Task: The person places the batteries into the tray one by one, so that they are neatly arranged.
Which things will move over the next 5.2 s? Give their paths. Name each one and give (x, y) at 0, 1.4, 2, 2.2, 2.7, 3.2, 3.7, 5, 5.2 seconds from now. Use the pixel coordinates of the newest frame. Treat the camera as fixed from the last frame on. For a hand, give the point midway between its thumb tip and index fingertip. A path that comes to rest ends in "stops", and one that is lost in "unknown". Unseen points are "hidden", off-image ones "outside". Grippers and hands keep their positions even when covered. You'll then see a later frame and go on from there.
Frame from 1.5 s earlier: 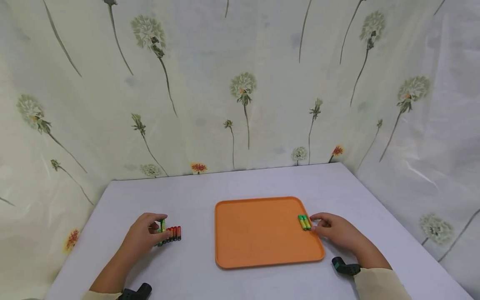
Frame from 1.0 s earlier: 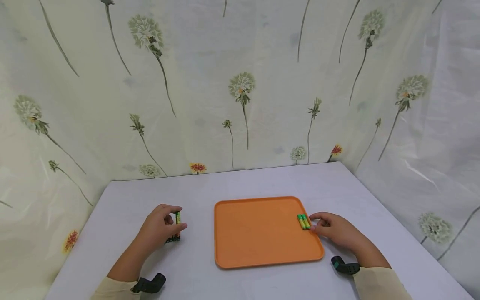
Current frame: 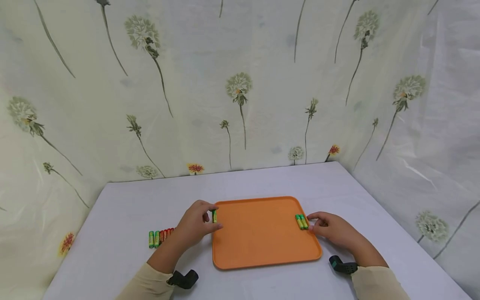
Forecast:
green and yellow battery: (215, 217) (254, 212) (270, 213) (274, 213) (279, 213) (285, 216) (287, 218) (296, 221) (295, 221)
left hand: (231, 215) (269, 211) (285, 212) (290, 213) (295, 213) (299, 218) (301, 220) (308, 218) (308, 217)

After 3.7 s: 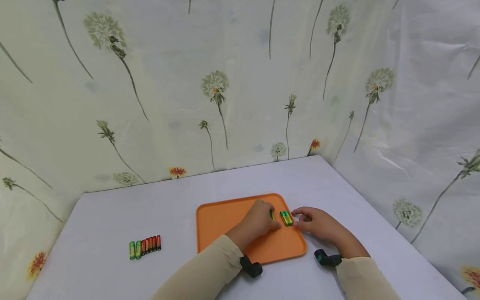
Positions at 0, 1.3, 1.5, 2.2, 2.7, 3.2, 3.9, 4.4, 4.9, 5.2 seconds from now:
left hand: (285, 217) (293, 214) (291, 213) (268, 205) (248, 214) (216, 219) (153, 220) (147, 238) (149, 240) (150, 241)

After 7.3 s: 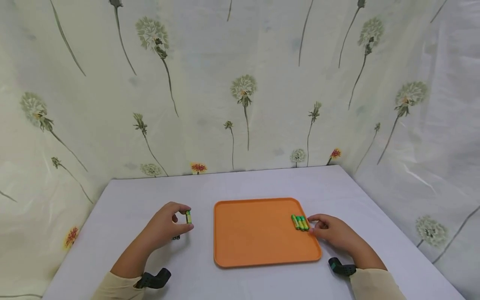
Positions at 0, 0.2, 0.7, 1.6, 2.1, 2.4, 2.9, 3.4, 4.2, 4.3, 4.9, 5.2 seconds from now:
green and yellow battery: (188, 217) (196, 217) (223, 216) (256, 215) (278, 215) (283, 218) (286, 218) (290, 220) stops
left hand: (203, 216) (210, 215) (236, 215) (268, 215) (288, 216) (294, 218) (297, 219) (300, 220) (304, 217) (304, 216) stops

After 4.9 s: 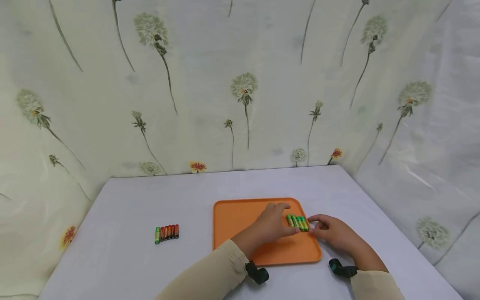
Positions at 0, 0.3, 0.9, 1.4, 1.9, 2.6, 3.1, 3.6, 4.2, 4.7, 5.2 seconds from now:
left hand: (303, 217) (301, 215) (272, 216) (238, 220) (204, 217) (183, 221) (178, 230) (174, 233) stops

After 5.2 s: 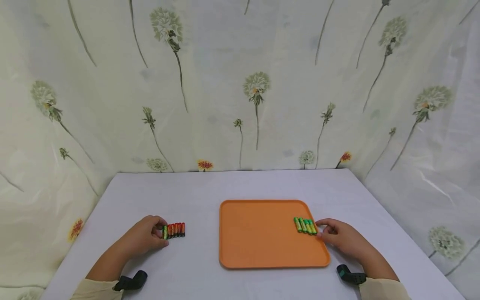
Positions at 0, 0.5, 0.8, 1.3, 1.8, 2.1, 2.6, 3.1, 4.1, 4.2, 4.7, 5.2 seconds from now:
green and yellow battery: (165, 232) (165, 232) (166, 231) (177, 224) (189, 225) (197, 223) (210, 221) (227, 219) (257, 215) (260, 215) (272, 214) (280, 214)
left hand: (181, 232) (180, 233) (181, 231) (192, 225) (204, 225) (211, 222) (224, 220) (240, 220) (269, 216) (272, 216) (283, 215) (291, 214)

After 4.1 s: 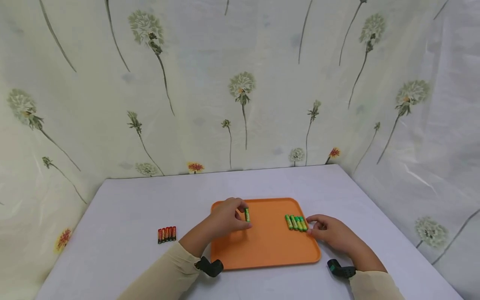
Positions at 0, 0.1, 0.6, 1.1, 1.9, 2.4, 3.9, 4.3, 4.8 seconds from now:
green and yellow battery: (247, 215) (250, 215) (261, 213) (270, 213) (280, 214) (282, 217) (286, 220) stops
left hand: (259, 215) (262, 215) (273, 213) (281, 212) (291, 215) (293, 219) (297, 224) (297, 223) (295, 216)

